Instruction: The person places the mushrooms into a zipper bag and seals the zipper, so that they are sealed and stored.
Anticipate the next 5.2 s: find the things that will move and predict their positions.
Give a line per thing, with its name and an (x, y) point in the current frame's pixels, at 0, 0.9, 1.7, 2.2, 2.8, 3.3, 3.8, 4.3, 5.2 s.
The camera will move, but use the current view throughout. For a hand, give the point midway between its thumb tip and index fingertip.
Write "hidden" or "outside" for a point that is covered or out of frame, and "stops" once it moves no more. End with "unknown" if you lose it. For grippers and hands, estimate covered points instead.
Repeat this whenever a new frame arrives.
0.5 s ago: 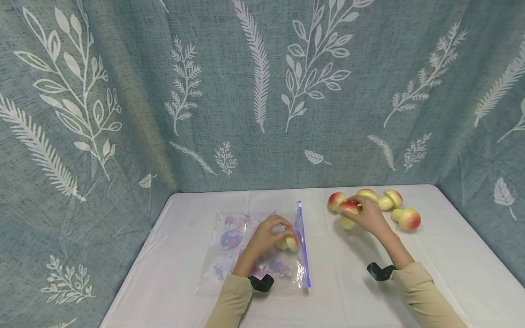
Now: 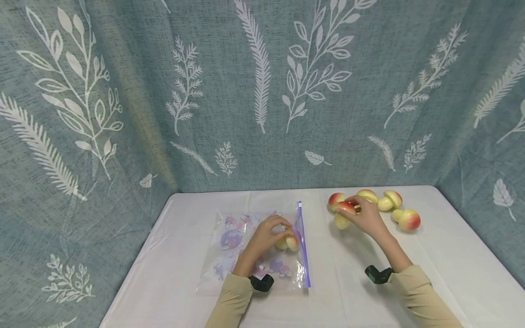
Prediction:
yellow mushroom with red cap: (345, 215) (339, 217) (331, 222) (324, 223) (318, 228) (313, 231) (310, 231) (306, 233) (303, 236)
right hand: (329, 204) (325, 208) (319, 213) (314, 215) (310, 220) (306, 223) (302, 224) (297, 226) (295, 229)

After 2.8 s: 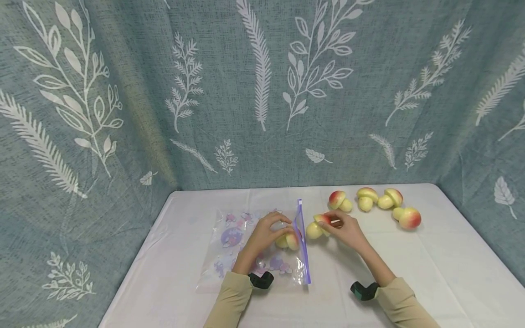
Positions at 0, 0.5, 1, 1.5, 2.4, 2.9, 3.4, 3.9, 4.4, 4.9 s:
yellow mushroom with red cap: (318, 226) (314, 229) (311, 229) (307, 231) (303, 234) (303, 235) (302, 235) (300, 237) (297, 239) (293, 244)
right hand: (310, 218) (306, 221) (302, 222) (298, 224) (295, 227) (298, 226) (299, 227) (298, 229) stops

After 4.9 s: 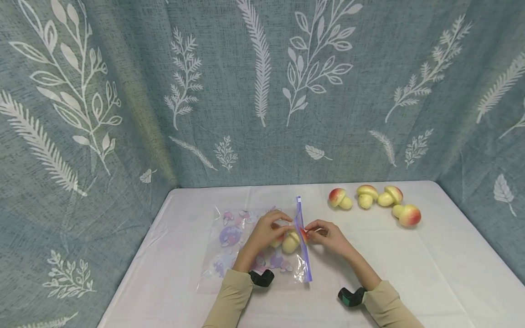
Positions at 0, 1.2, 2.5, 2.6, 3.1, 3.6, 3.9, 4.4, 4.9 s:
right hand: (296, 229) (295, 230) (308, 215) (309, 214) (314, 214) (319, 212) (322, 212) (327, 211) (329, 208)

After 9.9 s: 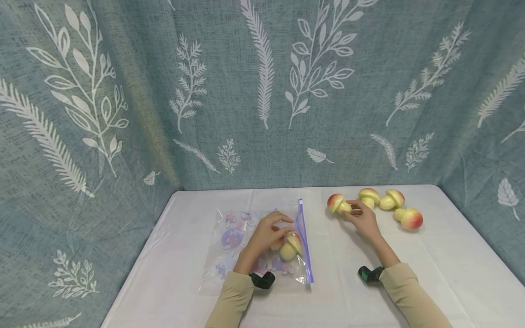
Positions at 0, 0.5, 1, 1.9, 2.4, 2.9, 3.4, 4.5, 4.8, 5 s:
yellow mushroom with red cap: (339, 205) (337, 206) (336, 209) (327, 216) (323, 218) (320, 222) (318, 228) (312, 236) (309, 237) (307, 237)
right hand: (331, 205) (331, 207) (329, 210) (321, 216) (317, 218) (315, 221) (313, 226) (305, 233) stops

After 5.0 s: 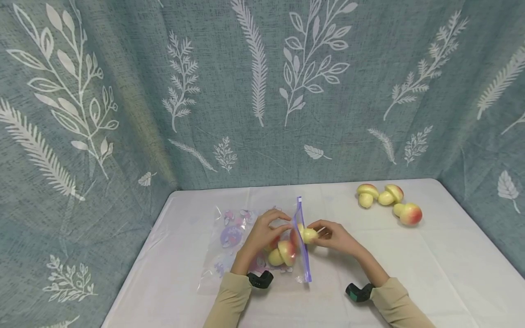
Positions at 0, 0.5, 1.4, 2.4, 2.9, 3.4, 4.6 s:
yellow mushroom with red cap: (304, 235) (301, 237) (297, 237) (294, 236) (292, 236) (291, 237) (290, 242)

